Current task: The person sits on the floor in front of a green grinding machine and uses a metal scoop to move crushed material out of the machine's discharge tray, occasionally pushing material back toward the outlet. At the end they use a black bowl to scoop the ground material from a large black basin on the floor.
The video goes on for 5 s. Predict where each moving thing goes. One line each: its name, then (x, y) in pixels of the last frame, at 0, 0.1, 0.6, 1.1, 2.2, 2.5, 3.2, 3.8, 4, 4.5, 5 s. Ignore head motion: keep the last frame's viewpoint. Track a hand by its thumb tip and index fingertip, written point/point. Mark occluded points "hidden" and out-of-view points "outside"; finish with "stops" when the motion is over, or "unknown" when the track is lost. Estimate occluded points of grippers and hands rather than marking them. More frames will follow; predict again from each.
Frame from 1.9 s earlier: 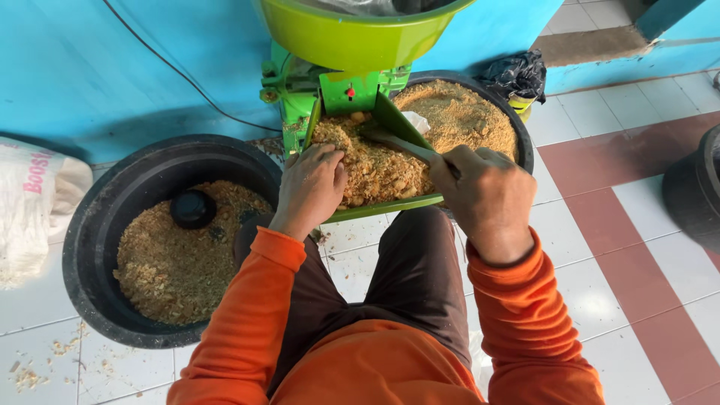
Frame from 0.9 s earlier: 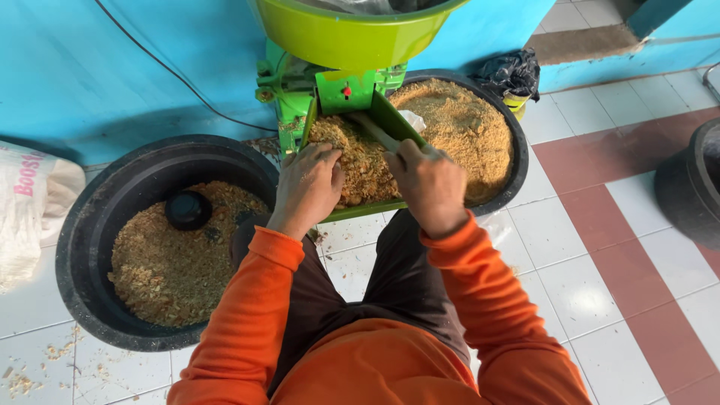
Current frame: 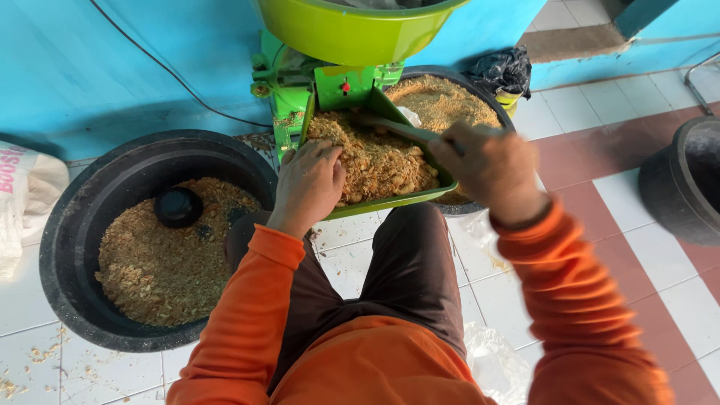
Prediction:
long flat spatula: (419, 134) (402, 134) (412, 132) (395, 132) (428, 131) (488, 116) (388, 136) (408, 135) (468, 139) (455, 142) (391, 127)
left hand: (338, 163)/(339, 148) (336, 163)/(337, 148) (338, 162)/(337, 147) (339, 160)/(338, 144) (341, 160)/(337, 151) (352, 162)/(334, 149) (341, 162)/(331, 152) (323, 130)/(320, 127) (316, 121)/(318, 119) (355, 104)/(356, 101) (320, 108)/(322, 110)
right hand: (428, 142)/(453, 146) (419, 148)/(436, 153) (436, 149)/(446, 150) (405, 143)/(416, 141) (464, 130)/(478, 134) (528, 92)/(544, 89) (401, 151)/(415, 153) (429, 146)/(440, 145) (488, 149)/(508, 143) (473, 156)/(487, 156) (393, 142)/(406, 141)

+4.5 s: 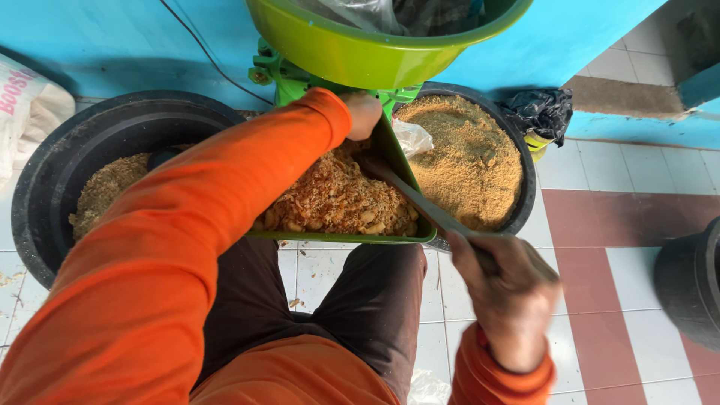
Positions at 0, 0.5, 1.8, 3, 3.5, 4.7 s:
long flat spatula: (435, 214) (375, 171) (412, 215) (449, 221) (402, 210) (361, 187)
left hand: (359, 128)/(362, 123) (309, 128)/(313, 129) (403, 205)/(406, 199) (433, 224)/(435, 213) (393, 233)/(398, 195) (269, 166)/(277, 148)
right hand: (452, 237)/(470, 241) (374, 188)/(390, 191) (426, 224)/(447, 232) (476, 231)/(508, 227) (446, 233)/(457, 233) (383, 225)/(384, 214)

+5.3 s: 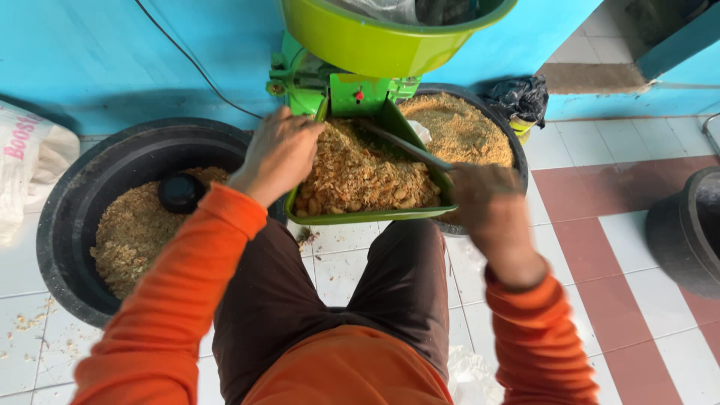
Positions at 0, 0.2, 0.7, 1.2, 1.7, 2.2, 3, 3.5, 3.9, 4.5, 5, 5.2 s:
long flat spatula: (423, 155) (473, 167) (484, 176) (410, 155) (466, 165) (463, 192) (429, 156) (416, 167) (446, 170) (429, 165) (400, 148) (408, 151)
left hand: (312, 142)/(319, 130) (315, 142)/(325, 143) (327, 159)/(331, 157) (315, 165)/(317, 163) (355, 168)/(361, 165) (339, 151)/(345, 142) (354, 127)/(347, 136) (335, 158)/(333, 151) (356, 145)/(326, 159) (328, 153)/(332, 145) (331, 165)/(325, 163) (332, 167)/(330, 161)
right hand: (456, 181)/(454, 175) (518, 178)/(528, 181) (531, 191)/(557, 187) (429, 179)/(431, 173) (523, 189)/(530, 193) (495, 217)/(517, 212) (465, 171)/(474, 166) (439, 189)/(446, 188) (489, 196)/(493, 194) (461, 182)/(467, 183) (425, 166)/(430, 166) (447, 163)/(457, 162)

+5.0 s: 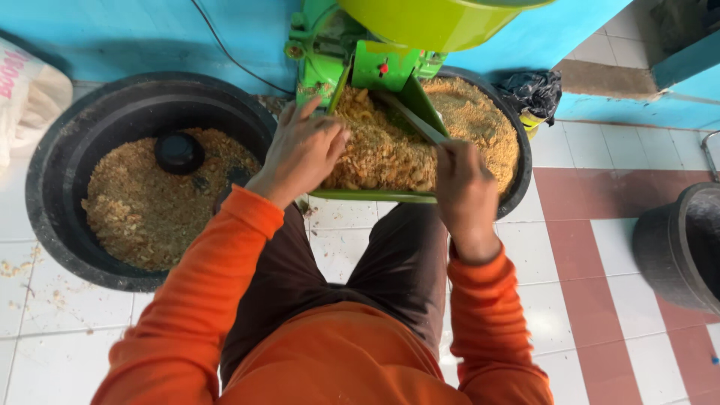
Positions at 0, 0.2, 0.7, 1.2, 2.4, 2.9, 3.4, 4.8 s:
long flat spatula: (422, 125) (434, 128) (415, 129) (465, 142) (481, 169) (496, 166) (433, 136) (417, 137)
left hand: (344, 136)/(337, 134) (345, 139)/(342, 133) (336, 144)/(342, 133) (381, 169)/(388, 166) (390, 118)/(382, 117) (373, 128)/(369, 124) (378, 150)/(371, 130) (367, 146)/(363, 133)
right hand: (445, 146)/(451, 147) (474, 144)/(484, 145) (434, 154)/(440, 154) (524, 154)/(524, 161) (541, 192)/(549, 205) (559, 187)/(568, 196) (459, 163)/(467, 163) (432, 163)/(435, 156)

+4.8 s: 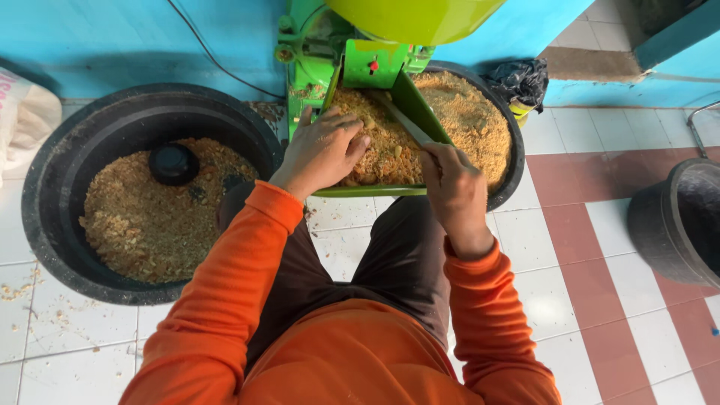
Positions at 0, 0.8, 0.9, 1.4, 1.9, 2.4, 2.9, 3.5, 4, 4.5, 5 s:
long flat spatula: (413, 129) (410, 124) (417, 123) (420, 128) (423, 132) (418, 133) (496, 143) (493, 145) (451, 131) (460, 132) (496, 161)
left hand: (364, 142)/(359, 130) (360, 141)/(358, 127) (359, 140)/(359, 126) (357, 139)/(359, 126) (361, 143)/(364, 128) (356, 141)/(358, 128) (361, 144)/(364, 129) (370, 136)/(369, 125) (359, 124)/(352, 134) (376, 128)/(376, 132) (356, 129)/(353, 133)
right hand: (429, 154)/(432, 147) (420, 144)/(425, 139) (432, 144)/(434, 140) (432, 147)/(437, 138) (439, 156)/(442, 153) (449, 157)/(451, 149) (562, 169)/(569, 173) (532, 156)/(537, 153) (484, 149)/(486, 146) (503, 153)/(502, 147) (555, 180)/(560, 183)

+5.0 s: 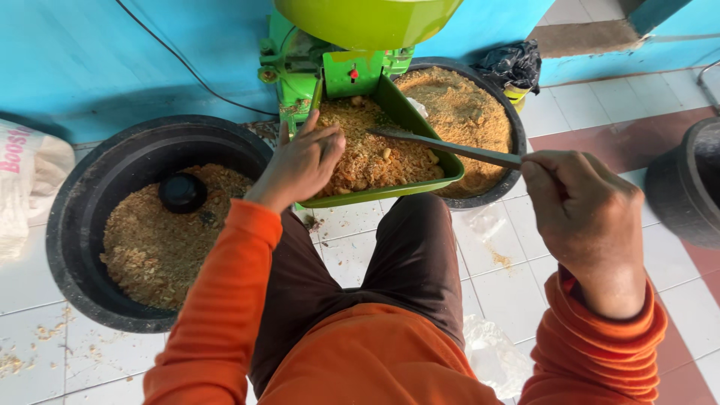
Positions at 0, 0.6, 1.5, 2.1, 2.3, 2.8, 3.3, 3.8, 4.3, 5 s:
long flat spatula: (472, 153) (438, 143) (460, 156) (457, 157) (461, 154) (452, 135) (390, 112) (418, 121) (476, 120) (474, 138)
small pale yellow chunk: (386, 153) (386, 153) (394, 129) (389, 113) (397, 116) (450, 146) (448, 139) (446, 133) (378, 86) hidden
left hand: (340, 139)/(339, 143) (351, 161)/(354, 145) (395, 124)/(392, 125) (384, 107)/(388, 102) (392, 116)/(395, 111) (444, 151)/(444, 141) (449, 142)/(450, 133) (433, 132)/(439, 124) (371, 75)/(375, 75) (342, 131)/(336, 124)
right hand: (532, 165)/(538, 166) (527, 206)/(515, 205) (542, 212)/(533, 211) (523, 201)/(518, 202) (489, 178)/(495, 177) (454, 152)/(460, 140) (453, 141)/(461, 136) (457, 134)/(460, 129) (525, 138)/(540, 130) (523, 155)/(544, 147)

